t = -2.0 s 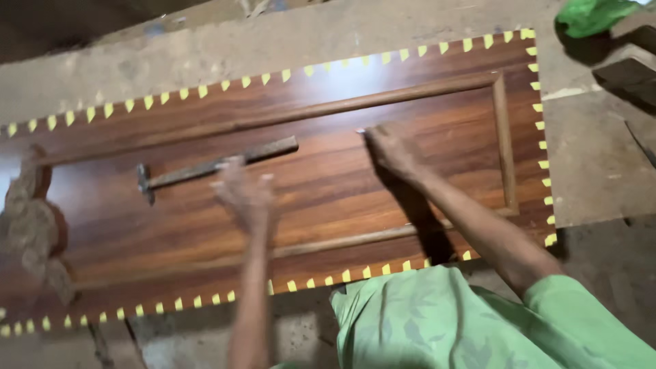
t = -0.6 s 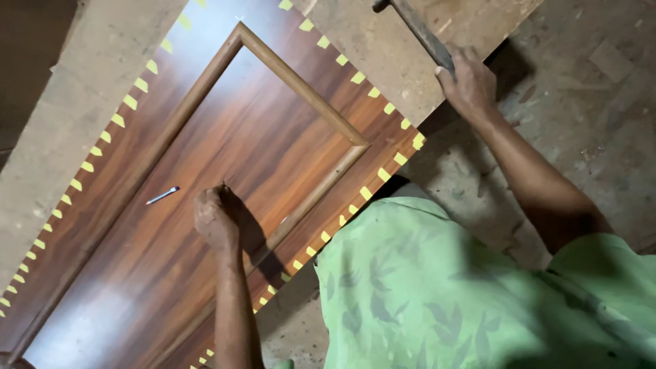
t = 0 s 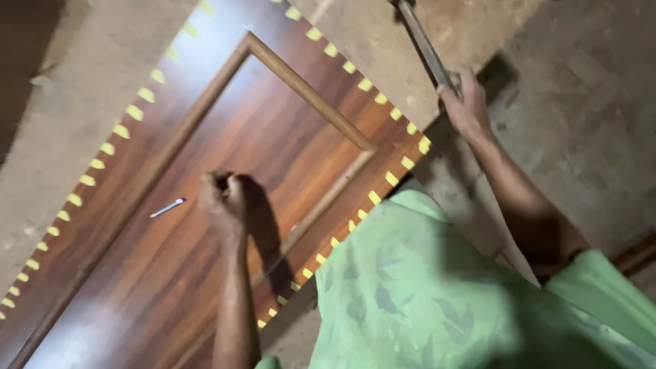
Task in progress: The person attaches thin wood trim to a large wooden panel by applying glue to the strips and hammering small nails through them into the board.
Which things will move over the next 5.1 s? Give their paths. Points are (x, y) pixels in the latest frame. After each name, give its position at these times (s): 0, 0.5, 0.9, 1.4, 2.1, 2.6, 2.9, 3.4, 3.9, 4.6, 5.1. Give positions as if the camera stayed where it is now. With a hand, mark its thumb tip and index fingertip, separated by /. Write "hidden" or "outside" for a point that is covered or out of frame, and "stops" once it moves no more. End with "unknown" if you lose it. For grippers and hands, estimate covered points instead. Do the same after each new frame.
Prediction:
hammer with wooden handle: (430, 56) (416, 55) (417, 45) (406, 29) (320, 35) (318, 35) (320, 19) (347, 14) (377, 33) (418, 119) (453, 156)
left hand: (232, 174)/(226, 174) (247, 64)/(246, 56) (258, 49)/(258, 45) (257, 46)/(259, 43) (259, 39)/(256, 36) (283, 54)/(259, 50) (286, 52)/(266, 52) (286, 50)/(264, 52) (285, 106)/(280, 109) (258, 173)/(254, 172) (346, 135)/(347, 126)
right hand: (439, 88)/(446, 72) (420, 76)/(423, 56) (422, 64)/(422, 45) (415, 58)/(409, 44) (357, 49)/(329, 23) (348, 50)/(328, 24) (356, 43)/(345, 14) (365, 34)/(360, 21) (401, 60)/(399, 34) (428, 144)/(432, 119) (463, 179)/(467, 156)

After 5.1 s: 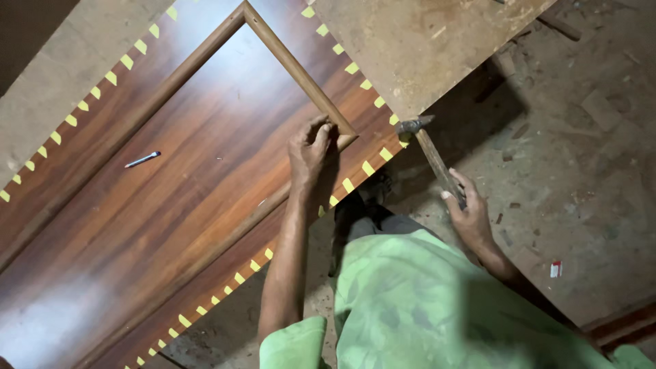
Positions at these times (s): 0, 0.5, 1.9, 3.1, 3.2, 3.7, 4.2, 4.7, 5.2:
hammer with wooden handle: (439, 169) (438, 164) (405, 144) (383, 150) (388, 147) (420, 120) (418, 88) (417, 101) (417, 90)
left hand: (328, 126)/(331, 119) (334, 122)/(338, 123) (330, 111)/(332, 100) (332, 106)/(332, 101) (332, 106)/(332, 102) (320, 112)/(318, 102) (220, 159)/(219, 156) (264, 81)/(266, 74) (295, 72)/(299, 75)
right hand: (446, 193)/(453, 171) (444, 190)/(452, 167) (421, 168)/(415, 142) (402, 173)/(396, 149) (405, 173)/(402, 149) (432, 152)/(432, 129) (427, 111)/(432, 89) (423, 121)/(435, 96) (420, 115)/(432, 90)

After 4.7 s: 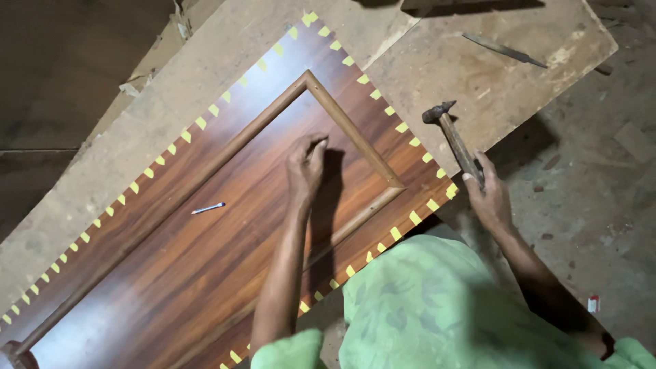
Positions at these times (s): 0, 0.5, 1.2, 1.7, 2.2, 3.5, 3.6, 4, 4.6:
hammer with wooden handle: (461, 156) (463, 147) (398, 155) (403, 159) (400, 156) (296, 206) stops
short mitered wood trim strip: (355, 131) (355, 131) (355, 131) (355, 131) (355, 131) (361, 114) (374, 114) (431, 110) (476, 135)
left hand: (322, 143)/(324, 137) (348, 131)/(350, 133) (351, 133)/(351, 129) (364, 143)/(338, 109) (364, 142)/(337, 108) (306, 197)/(303, 184) (324, 186)/(322, 174) (404, 163)/(385, 143) (403, 187)/(405, 182)
right hand: (467, 176)/(479, 152) (466, 172)/(477, 148) (419, 179)/(407, 154) (420, 181)/(414, 157) (418, 181)/(416, 161) (362, 123)/(362, 99) (374, 120)/(372, 95) (426, 119)/(411, 106) (464, 149)/(453, 144)

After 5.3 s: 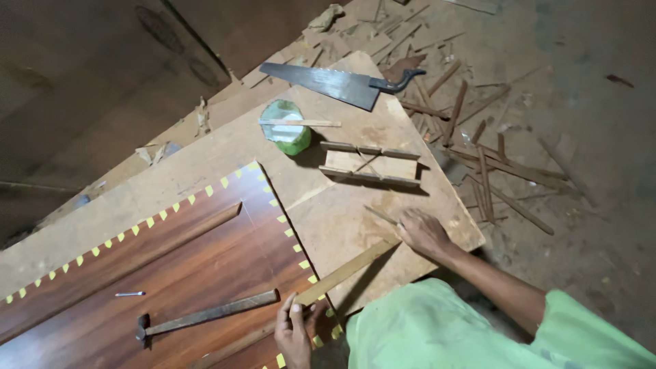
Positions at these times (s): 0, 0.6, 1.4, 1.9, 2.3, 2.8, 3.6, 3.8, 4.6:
short mitered wood trim strip: (346, 271) (342, 277) (344, 275) (346, 278) (341, 272) (337, 281) (340, 272) stops
flat metal file: (390, 219) (327, 105) (325, 112) (325, 112) hidden hidden hidden hidden hidden
thin wooden glue stick: (300, 123) (300, 123) (303, 122) (303, 125) hidden hidden (279, 110) (293, 116) (292, 122)
left hand: (295, 307)/(297, 294) (299, 321)/(293, 310) (312, 321)/(306, 308) (309, 325)/(305, 315) (317, 320)/(306, 306) (317, 326)/(316, 316) (326, 325)/(320, 316) (326, 325)/(320, 317) (330, 332)/(323, 320)
right hand: (396, 226)/(399, 219) (332, 105)/(318, 97) (340, 117)/(338, 103) (339, 116)/(325, 111) (354, 194)/(353, 181) (342, 286)/(331, 279) (317, 122)/(284, 105) (323, 113)/(296, 109) (307, 115)/(279, 100)

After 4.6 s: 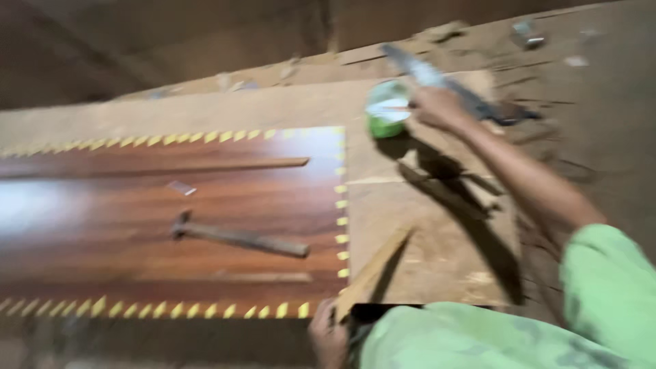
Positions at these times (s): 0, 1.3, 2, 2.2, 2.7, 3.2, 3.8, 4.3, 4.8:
short mitered wood trim strip: (374, 270) (374, 295) stops
thin wooden glue stick: (405, 107) (412, 282) (418, 260) (419, 257) (426, 254) (422, 254) (419, 262) (417, 271) (403, 284)
left hand: (338, 313)/(338, 300) (338, 348)/(343, 337) (333, 348)/(340, 338) stops
right hand: (418, 107)/(398, 82) (432, 296)/(419, 281) (432, 270)/(424, 258) (433, 268)/(422, 253) (437, 265)/(431, 251) (432, 263)/(427, 248) (425, 266)/(417, 254) (427, 281)/(424, 267) (423, 298)/(410, 282)

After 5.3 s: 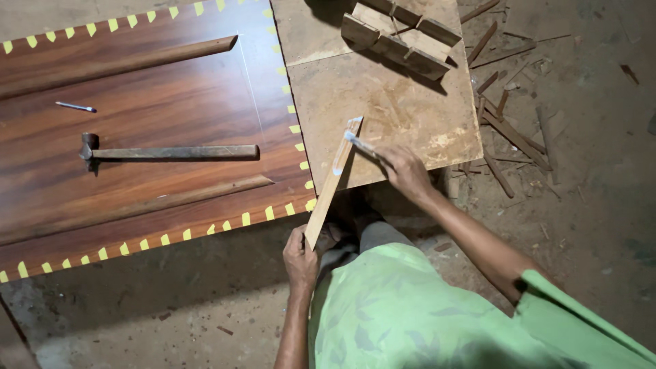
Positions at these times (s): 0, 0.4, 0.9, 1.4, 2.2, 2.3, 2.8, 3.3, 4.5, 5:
short mitered wood trim strip: (333, 180) (334, 180) (336, 180) (337, 181) (329, 164) (329, 154) (327, 145) (336, 144) (336, 146) (337, 149)
thin wooden glue stick: (368, 150) (371, 143) (360, 178) (361, 173) outside outside outside (364, 71) (356, 157) (358, 210)
left hand: (307, 234)/(310, 226) (309, 234)/(310, 226) (313, 233)/(314, 225) (317, 233)/(319, 225) (306, 208)/(309, 196) (309, 200)/(310, 187) (308, 189)/(311, 177) (322, 194)/(322, 186) (328, 189)/(329, 183) (330, 189)/(330, 184)
right hand: (385, 163)/(377, 148) (389, 152)/(377, 137) (373, 190)/(366, 176) (381, 188)/(370, 174) outside outside outside (396, 77)/(385, 62) (379, 169)/(367, 155) (387, 222)/(370, 208)

